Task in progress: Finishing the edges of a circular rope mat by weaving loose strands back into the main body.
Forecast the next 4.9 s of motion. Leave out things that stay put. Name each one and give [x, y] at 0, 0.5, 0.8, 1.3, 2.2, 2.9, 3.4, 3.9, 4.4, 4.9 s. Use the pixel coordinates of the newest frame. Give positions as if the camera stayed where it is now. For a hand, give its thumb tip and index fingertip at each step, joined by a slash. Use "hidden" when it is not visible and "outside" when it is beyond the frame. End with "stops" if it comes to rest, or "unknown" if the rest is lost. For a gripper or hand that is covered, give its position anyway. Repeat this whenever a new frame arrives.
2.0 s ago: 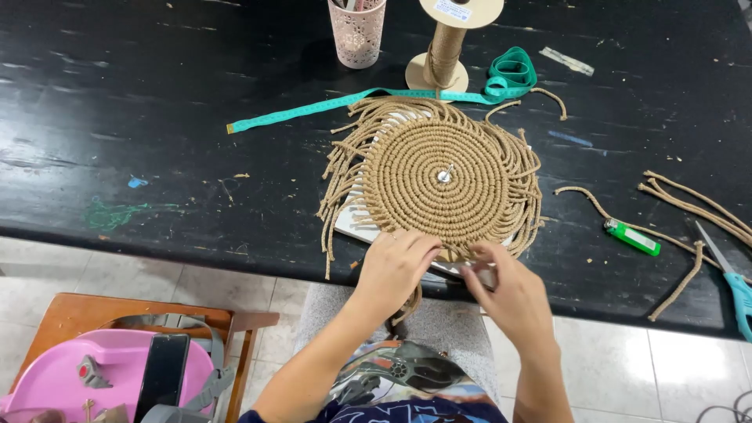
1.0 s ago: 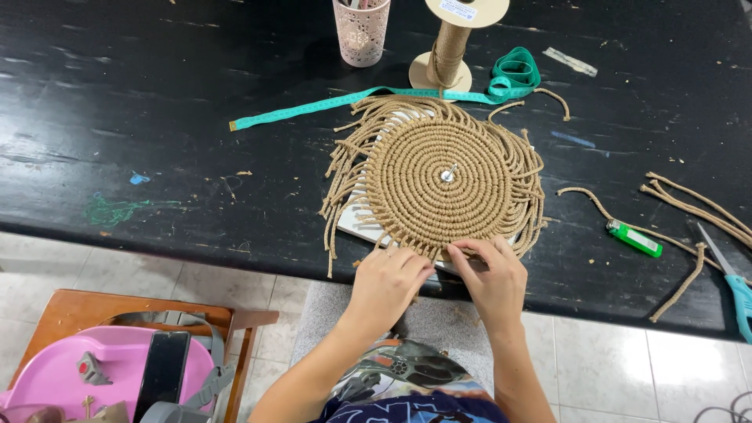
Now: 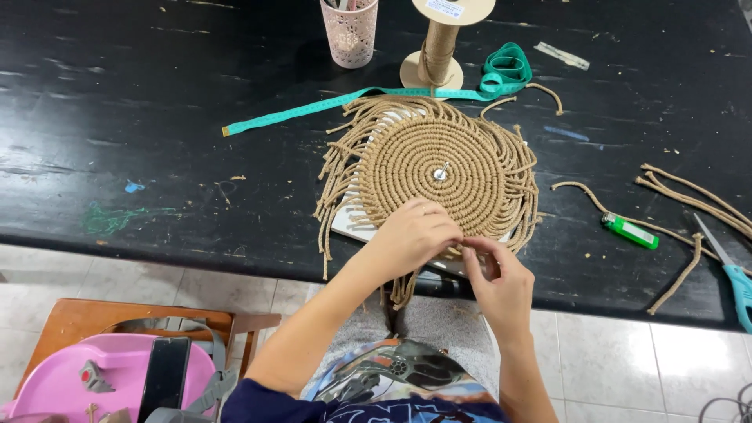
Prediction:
left hand: [455, 242]/[456, 236] [452, 242]/[453, 235] [449, 254]/[444, 247] [458, 263]/[448, 246] [441, 255]/[439, 256] [447, 257]/[446, 247] [441, 249]/[443, 245] [450, 253]/[450, 250] [445, 259]/[442, 260] [441, 250]/[434, 249]
right hand: [463, 246]/[465, 238] [454, 254]/[457, 248] [457, 251]/[455, 253] [457, 246]/[455, 253] [461, 252]/[458, 246] [455, 257]/[460, 255] [459, 251]/[462, 250] [460, 248]/[464, 251] [460, 244]/[462, 243] [456, 251]/[458, 239]

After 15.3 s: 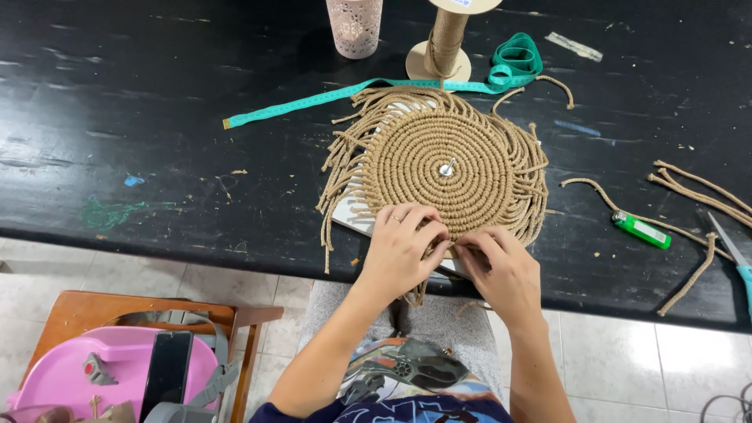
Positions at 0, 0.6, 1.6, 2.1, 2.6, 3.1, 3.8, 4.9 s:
white square board: [345, 213] [345, 213] [345, 213] [345, 213] [345, 213] [345, 213] [347, 211] [365, 225]
left hand: [446, 240]/[442, 235] [429, 251]/[424, 252] [445, 239]/[440, 238] [452, 288]/[444, 216] [456, 290]/[450, 230] [460, 275]/[456, 274] [423, 246]/[442, 214] [377, 285]/[360, 205]
right hand: [457, 246]/[458, 244] [449, 245]/[444, 243] [464, 242]/[464, 244] [493, 263]/[498, 258] [471, 257]/[475, 252] [474, 309]/[477, 313] [458, 270]/[480, 242] [483, 232]/[488, 181]

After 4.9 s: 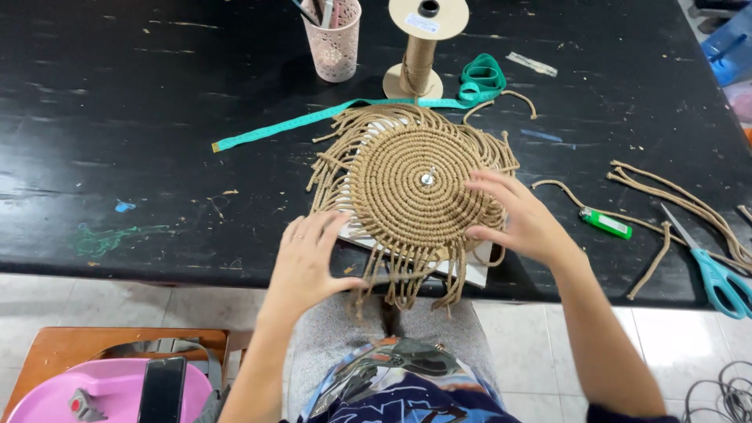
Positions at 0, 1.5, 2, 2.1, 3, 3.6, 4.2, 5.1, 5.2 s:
left hand: [370, 290]/[349, 216] [317, 230]/[308, 189] [366, 150]/[347, 147] [371, 156]/[350, 139] [384, 129]/[366, 85] [355, 125]/[360, 87] [316, 181]/[312, 187] [365, 259]/[346, 236] [349, 214]/[346, 201]
right hand: [465, 233]/[466, 186] [460, 209]/[455, 167] [409, 128]/[419, 121] [393, 137]/[401, 125] [387, 114]/[386, 84] [422, 99]/[418, 66] [476, 153]/[477, 93] [444, 261]/[442, 184] [454, 209]/[459, 163]

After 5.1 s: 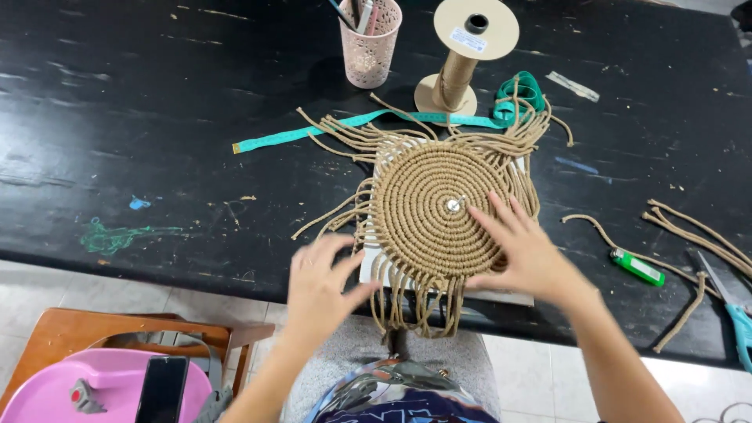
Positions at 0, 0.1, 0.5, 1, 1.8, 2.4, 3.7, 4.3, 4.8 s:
left hand: [380, 282]/[362, 255] [369, 235]/[367, 220] [443, 191]/[447, 159] [454, 197]/[449, 158] [455, 277]/[447, 203] [478, 246]/[457, 185] stops
right hand: [461, 292]/[468, 209] [480, 240]/[488, 189] [450, 196]/[454, 149] [462, 216]/[469, 173] [478, 255]/[490, 208] [487, 300]/[510, 265] [534, 280]/[529, 270] [529, 297]/[536, 274] [506, 265]/[524, 258]

